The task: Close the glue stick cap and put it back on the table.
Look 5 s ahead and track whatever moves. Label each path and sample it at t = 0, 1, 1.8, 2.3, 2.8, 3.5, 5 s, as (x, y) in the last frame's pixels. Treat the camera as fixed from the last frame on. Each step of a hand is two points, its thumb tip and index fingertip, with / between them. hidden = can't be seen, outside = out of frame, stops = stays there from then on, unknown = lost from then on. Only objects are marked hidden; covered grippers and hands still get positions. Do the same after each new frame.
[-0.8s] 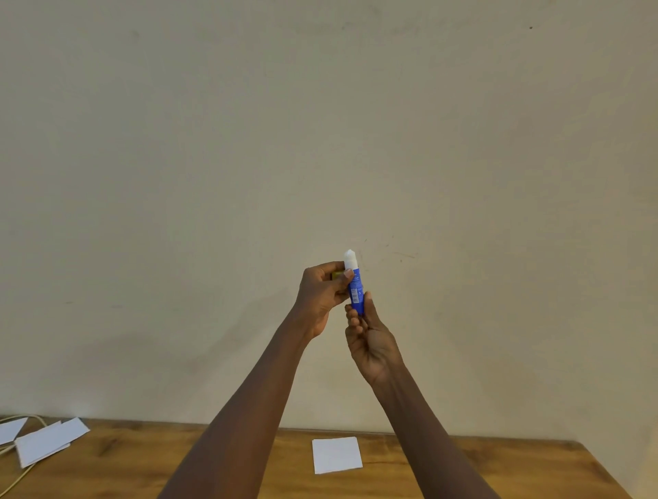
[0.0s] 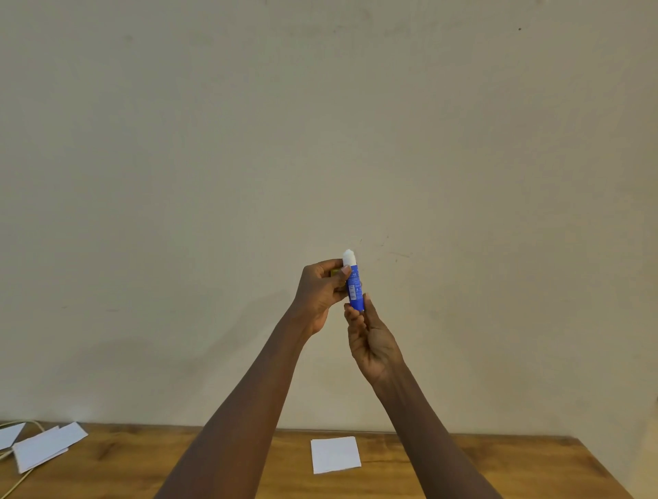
yellow glue stick cap: (335, 273) (337, 272) (335, 268) (334, 270) (334, 273) (335, 271) (350, 265)
left hand: (350, 268)/(353, 262) (350, 268)/(353, 261) (348, 265)/(352, 259) (347, 266)/(349, 260) (347, 270)/(348, 266) (350, 267)/(348, 261) (361, 263)/(360, 249)
right hand: (366, 297)/(347, 300) (359, 299)/(354, 298) (358, 302)/(352, 297) (364, 296)/(346, 299) (352, 301)/(355, 301) (360, 297)/(351, 297) (361, 308)/(354, 304)

